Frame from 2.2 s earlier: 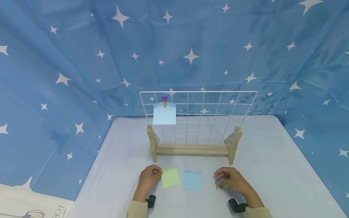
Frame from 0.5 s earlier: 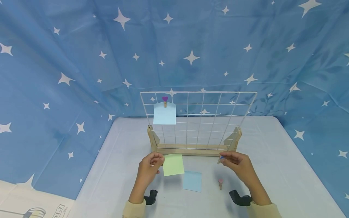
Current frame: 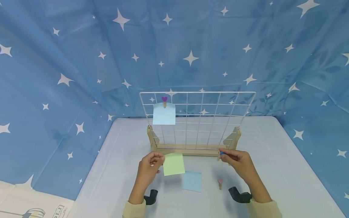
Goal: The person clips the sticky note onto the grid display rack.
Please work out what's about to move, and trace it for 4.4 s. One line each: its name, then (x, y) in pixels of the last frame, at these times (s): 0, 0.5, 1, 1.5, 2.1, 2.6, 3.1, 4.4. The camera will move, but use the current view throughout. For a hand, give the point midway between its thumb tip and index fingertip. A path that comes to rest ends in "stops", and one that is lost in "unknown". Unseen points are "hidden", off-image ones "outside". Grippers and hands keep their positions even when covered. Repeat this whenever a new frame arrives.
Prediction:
green sticky note: (173, 164) (174, 162) (175, 158) (175, 156) (176, 154) (180, 150) (182, 148) (182, 142)
wooden clip with blue heart: (220, 156) (221, 150) (220, 147) (220, 145) (221, 142) (218, 139) (216, 136) (214, 133)
left hand: (166, 158) (167, 155) (167, 151) (167, 149) (169, 146) (172, 142) (174, 140) (174, 134)
right hand: (224, 153) (224, 149) (224, 146) (224, 144) (224, 141) unknown

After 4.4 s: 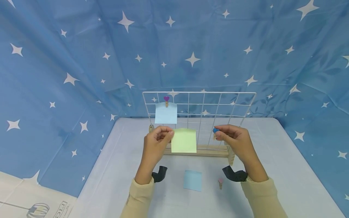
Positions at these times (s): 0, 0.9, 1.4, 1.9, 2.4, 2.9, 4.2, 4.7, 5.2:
green sticky note: (184, 140) (187, 133) (188, 130) (190, 126) (191, 124) (192, 122) (193, 118) (195, 116) (195, 115)
wooden clip with blue heart: (215, 133) (215, 128) (215, 125) (213, 124) (213, 120) (213, 117) (207, 109) (204, 108) (204, 105)
left hand: (176, 133) (179, 126) (181, 122) (183, 119) (184, 116) (184, 115) (187, 110) (188, 109) (189, 107)
right hand: (219, 131) (219, 128) (220, 124) (217, 122) (218, 118) (217, 114) (211, 107) (210, 106) (209, 103)

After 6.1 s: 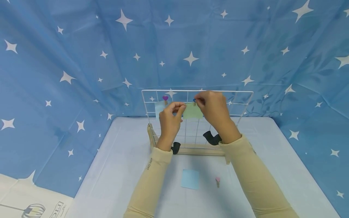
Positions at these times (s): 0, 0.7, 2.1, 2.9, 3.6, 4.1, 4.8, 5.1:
left hand: (189, 105) (187, 107) (188, 121) (189, 131) (188, 138) (187, 145) (186, 153) (186, 156)
right hand: (198, 99) (206, 99) (215, 119) (218, 130) (221, 139) (224, 145) (226, 153) (227, 156)

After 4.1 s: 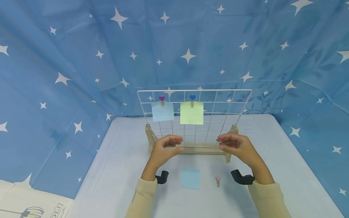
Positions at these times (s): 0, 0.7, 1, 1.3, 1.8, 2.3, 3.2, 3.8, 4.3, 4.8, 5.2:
wooden clip with pink heart: (218, 181) (218, 181) (218, 181) (218, 181) (218, 181) (218, 181) (218, 181) (218, 180) (218, 182) (223, 179) (226, 172)
left hand: (185, 145) (185, 153) (185, 156) (185, 158) (184, 163) (185, 166) (185, 168) (186, 172) (186, 173) (185, 171) (185, 168)
right hand: (223, 145) (225, 153) (226, 156) (226, 157) (227, 161) (226, 167) (224, 175) (221, 179) (222, 180) (226, 176) (229, 168)

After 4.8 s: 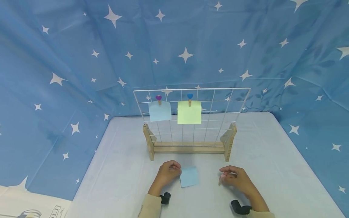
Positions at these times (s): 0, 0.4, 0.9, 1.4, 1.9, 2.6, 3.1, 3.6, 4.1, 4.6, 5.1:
light blue sticky note: (189, 177) (189, 176) (189, 174) (189, 171) (189, 169) (189, 169) (190, 170) (192, 168) (194, 166) (194, 163) (195, 159)
wooden clip with pink heart: (221, 179) (225, 171) (225, 167) (228, 160) (230, 158) (231, 156) (232, 156) (234, 154) (236, 153) (236, 151) (236, 148)
left hand: (183, 171) (184, 168) (184, 167) (184, 164) (182, 161) (183, 161) (184, 160) (185, 158) (187, 157) (187, 153) (188, 150)
right hand: (225, 176) (228, 167) (228, 163) (230, 158) (232, 156) (234, 154) (235, 153) (236, 151) (238, 151) (239, 149) (239, 146)

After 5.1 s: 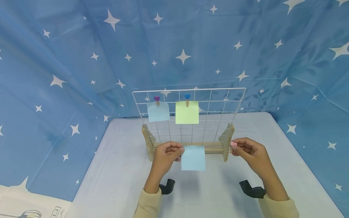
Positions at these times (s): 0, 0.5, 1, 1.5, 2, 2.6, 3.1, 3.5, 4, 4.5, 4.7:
light blue sticky note: (193, 158) (195, 156) (197, 155) (200, 152) (202, 149) (204, 146) (208, 142) (209, 141) (211, 136) (214, 133) (214, 132)
wooden clip with pink heart: (233, 147) (232, 145) (232, 145) (234, 143) (235, 142) (235, 139) (239, 137) (240, 134) (238, 132) (238, 130) (237, 128)
left hand: (186, 150) (187, 148) (189, 146) (192, 143) (193, 140) (196, 136) (200, 133) (201, 131) (203, 127) (207, 123) (207, 122)
right hand: (236, 145) (236, 143) (235, 144) (237, 142) (238, 140) (238, 137) (241, 135) (242, 133) (240, 131) (240, 129) (240, 127)

